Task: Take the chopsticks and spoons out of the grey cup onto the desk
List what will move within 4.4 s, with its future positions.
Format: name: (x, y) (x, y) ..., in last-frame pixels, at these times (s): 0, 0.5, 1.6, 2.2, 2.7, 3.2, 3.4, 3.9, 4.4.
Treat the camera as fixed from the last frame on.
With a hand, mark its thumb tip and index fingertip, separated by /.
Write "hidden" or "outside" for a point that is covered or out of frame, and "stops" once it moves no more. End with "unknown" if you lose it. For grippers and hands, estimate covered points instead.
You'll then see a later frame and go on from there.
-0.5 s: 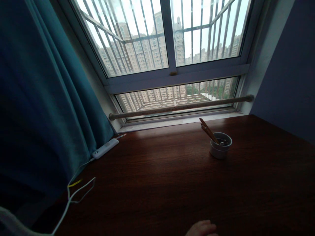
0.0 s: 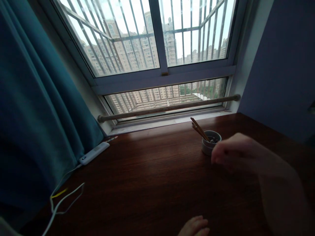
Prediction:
grey cup: (211, 143) (211, 143) (193, 142) (152, 167) (140, 159) (116, 153) (111, 162) (114, 160) (123, 151)
bunch of wooden chopsticks: (200, 130) (200, 130) (182, 131) (148, 138) (170, 121) (144, 155) (137, 164) (136, 169) (140, 165)
white ceramic spoon: hidden hidden hidden (145, 154) (144, 150) (116, 145) (112, 152) (116, 152) (127, 150)
metal spoons: hidden hidden hidden (132, 144) (129, 138) (127, 135) (123, 142) (127, 141) (140, 147)
right hand: (221, 163)/(220, 168) (211, 129)/(210, 129) (197, 132)/(194, 133) (143, 145)/(140, 143) (175, 112)/(172, 114) unknown

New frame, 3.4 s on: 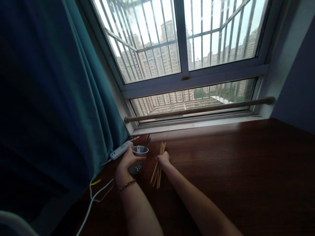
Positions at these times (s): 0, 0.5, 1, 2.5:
grey cup: (138, 159) (140, 157) (149, 151) (141, 153)
white ceramic spoon: (139, 150) (142, 150) (152, 149) (191, 148)
metal spoons: (148, 142) (151, 141) (163, 148) (197, 144)
left hand: (145, 157)/(136, 147) (146, 158)/(139, 145) (149, 158)/(152, 140) (143, 143)/(124, 137)
right hand: (158, 155)/(159, 154) (159, 157)/(165, 146) (152, 148)/(152, 146) (190, 133)/(191, 135)

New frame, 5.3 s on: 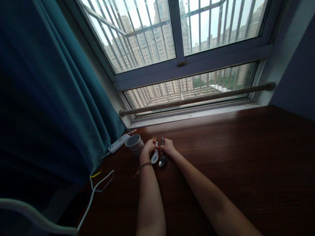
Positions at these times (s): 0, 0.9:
left hand: (159, 144)/(158, 144) (159, 135)/(156, 133)
right hand: (160, 146)/(162, 144) (166, 130)/(167, 132)

